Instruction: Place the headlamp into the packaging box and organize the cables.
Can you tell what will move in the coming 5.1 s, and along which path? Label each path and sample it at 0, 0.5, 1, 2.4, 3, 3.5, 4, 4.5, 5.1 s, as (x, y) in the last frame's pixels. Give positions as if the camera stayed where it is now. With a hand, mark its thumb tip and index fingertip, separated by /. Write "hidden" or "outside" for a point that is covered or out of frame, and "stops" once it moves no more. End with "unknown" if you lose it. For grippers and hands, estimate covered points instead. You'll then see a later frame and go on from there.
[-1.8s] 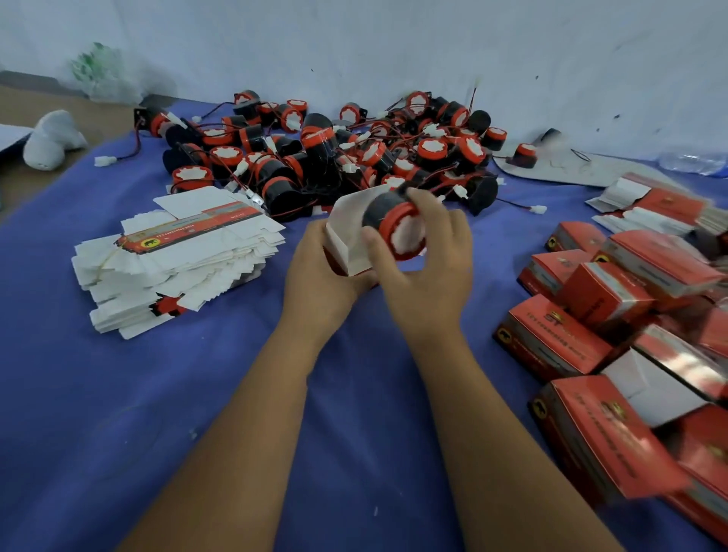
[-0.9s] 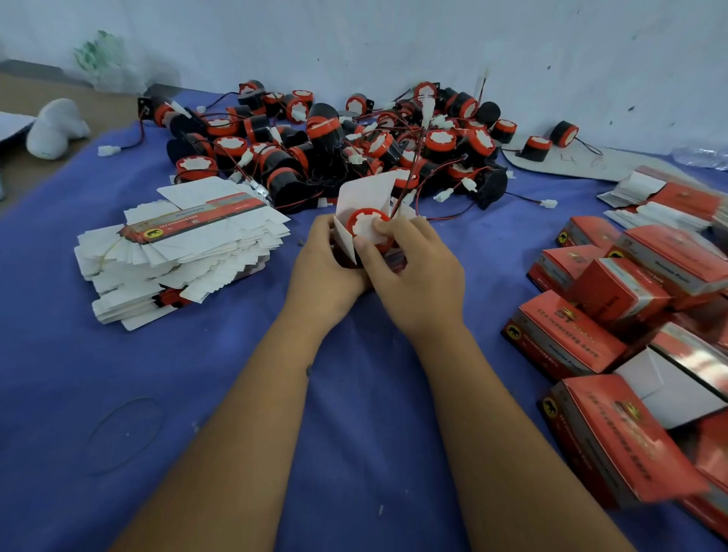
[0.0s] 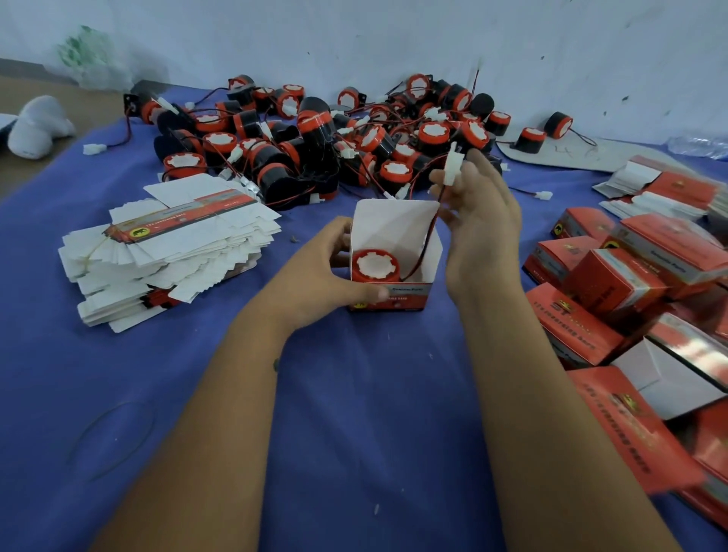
red and black headlamp with cable: (375, 265) (356, 243) (356, 245) (353, 244) (351, 244) hidden hidden hidden hidden
red cardboard packaging box: (394, 264) (358, 239) (360, 239) (357, 243) (361, 240) (360, 248) (350, 257) stops
left hand: (389, 289)/(379, 228) (382, 261)/(353, 216) (380, 262)/(351, 214) (350, 274)/(351, 216) (339, 214)/(361, 209) (346, 232)/(351, 206) (331, 232)/(338, 226) (349, 251)/(357, 223) (351, 254)/(357, 222)
right hand: (464, 172)/(458, 160) (378, 222)/(360, 235) (393, 235)/(383, 223) (383, 230)/(359, 210) (370, 244)/(380, 263) (375, 238)/(390, 207) (387, 245)/(376, 239) (368, 249)/(365, 226) (368, 245)/(374, 245)

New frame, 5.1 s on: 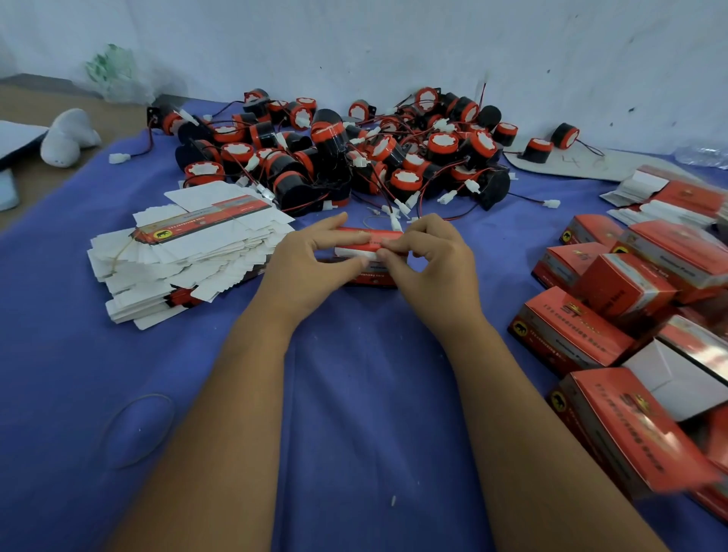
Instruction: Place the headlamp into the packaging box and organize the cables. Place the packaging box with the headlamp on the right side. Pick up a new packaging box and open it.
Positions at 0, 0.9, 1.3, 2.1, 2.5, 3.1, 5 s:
red cardboard packaging box: (369, 256) (373, 252) (429, 256) (550, 269) stops
red cardboard packaging box: (202, 220) (202, 220) (202, 220) (223, 222) (273, 233) (380, 216) hidden
left hand: (364, 257)/(371, 226) (358, 243)/(378, 210) (289, 196)/(305, 176) (281, 201)/(286, 224) (354, 229)/(360, 213) (392, 222)/(366, 156) unknown
right hand: (381, 249)/(386, 249) (391, 253)/(391, 249) (345, 270)/(348, 215) (346, 250)/(353, 192) (363, 252)/(346, 234) (412, 245)/(405, 251) unknown

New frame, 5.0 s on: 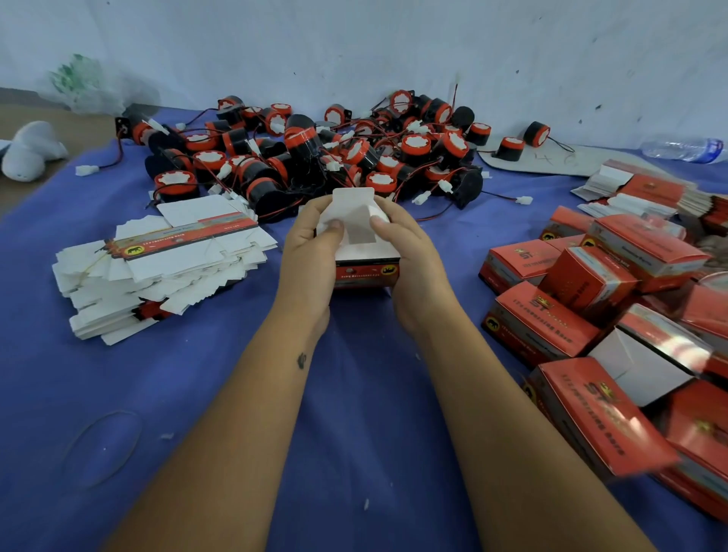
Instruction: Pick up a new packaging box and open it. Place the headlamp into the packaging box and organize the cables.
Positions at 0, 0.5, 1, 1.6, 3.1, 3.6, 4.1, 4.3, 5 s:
red cardboard packaging box: hidden (365, 252) (354, 252) (349, 244) (332, 232) (334, 232) (335, 231) (337, 230) (355, 235)
red and black headlamp with cable: hidden hidden hidden hidden (408, 192) (414, 206) (419, 209) (425, 205) (348, 246)

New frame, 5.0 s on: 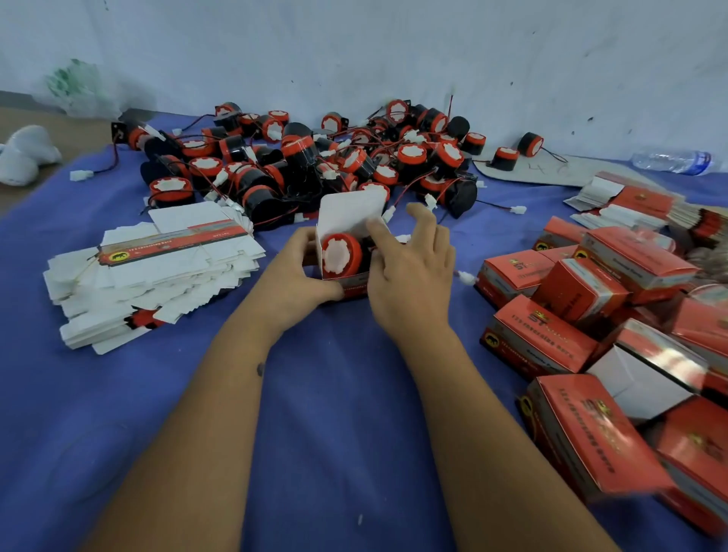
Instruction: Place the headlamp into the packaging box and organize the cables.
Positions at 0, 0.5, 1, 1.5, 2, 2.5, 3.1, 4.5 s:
red cardboard packaging box: (350, 245) (345, 230) (345, 232) (342, 229) (339, 239) (346, 246) (347, 252) (344, 266)
left hand: (346, 289)/(337, 236) (338, 284)/(334, 236) (349, 284)/(334, 235) (336, 274)/(329, 241) (361, 262)/(320, 235) (353, 269)/(329, 229) (357, 273)/(337, 229) (319, 251)/(332, 241)
right hand: (383, 250)/(373, 222) (347, 263)/(334, 240) (357, 252)/(343, 238) (342, 243)/(344, 260) (421, 231)/(434, 240) (393, 207)/(389, 205) (375, 241)/(374, 208) (386, 260)/(362, 247)

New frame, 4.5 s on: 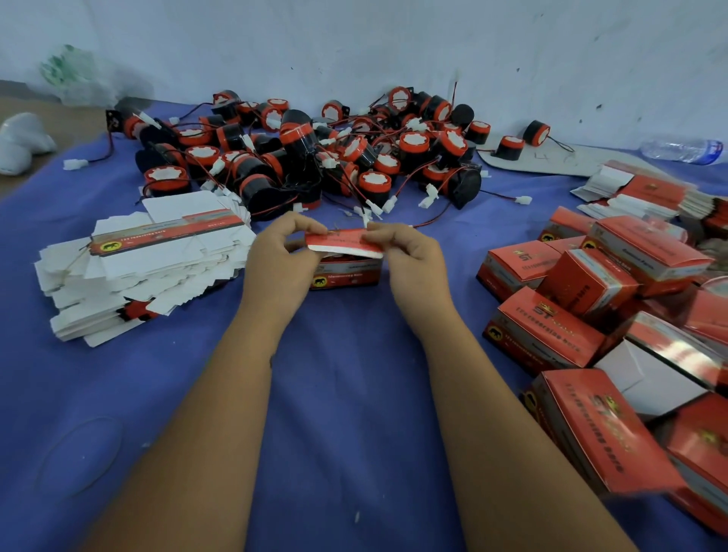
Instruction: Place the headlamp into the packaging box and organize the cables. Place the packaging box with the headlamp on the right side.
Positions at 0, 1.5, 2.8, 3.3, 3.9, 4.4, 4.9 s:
red cardboard packaging box: (344, 257) (346, 260) (356, 253) (463, 286) (520, 303) stops
red cardboard packaging box: (166, 232) (166, 232) (166, 232) (166, 232) (162, 234) (212, 240) (347, 203)
left hand: (317, 241)/(331, 231) (331, 250)/(346, 223) (344, 262)/(348, 252) (297, 207)/(334, 215) (264, 250)/(237, 213) (295, 223)/(286, 239) (352, 251)/(375, 237)
right hand: (387, 251)/(362, 237) (360, 246)/(357, 232) (385, 260)/(371, 265) (316, 246)/(305, 218) (452, 238)/(467, 223) (355, 234)/(339, 227) (386, 234)/(380, 217)

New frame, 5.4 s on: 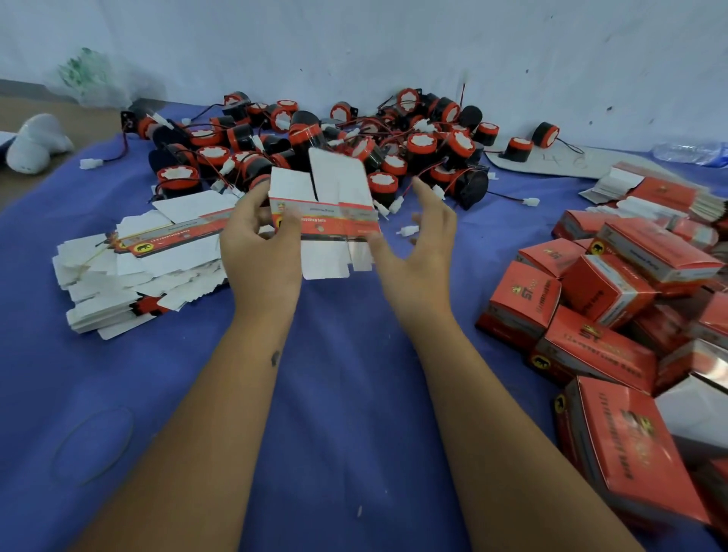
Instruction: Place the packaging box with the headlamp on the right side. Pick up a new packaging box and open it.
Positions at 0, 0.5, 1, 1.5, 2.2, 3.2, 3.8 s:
red cardboard packaging box: (324, 219) (335, 224) (314, 213) (367, 219) (359, 236) (359, 240) (360, 257)
left hand: (289, 207)/(275, 173) (316, 214)/(318, 165) (321, 196)/(294, 195) (362, 231)/(345, 176) (333, 200)/(344, 186) (337, 222)/(347, 185) (336, 221)/(350, 223)
right hand: (371, 227)/(407, 182) (362, 229)/(347, 252) (358, 243)/(361, 238) (410, 220)/(400, 229) (384, 209)/(377, 205) (374, 228)/(368, 193) (379, 234)/(368, 229)

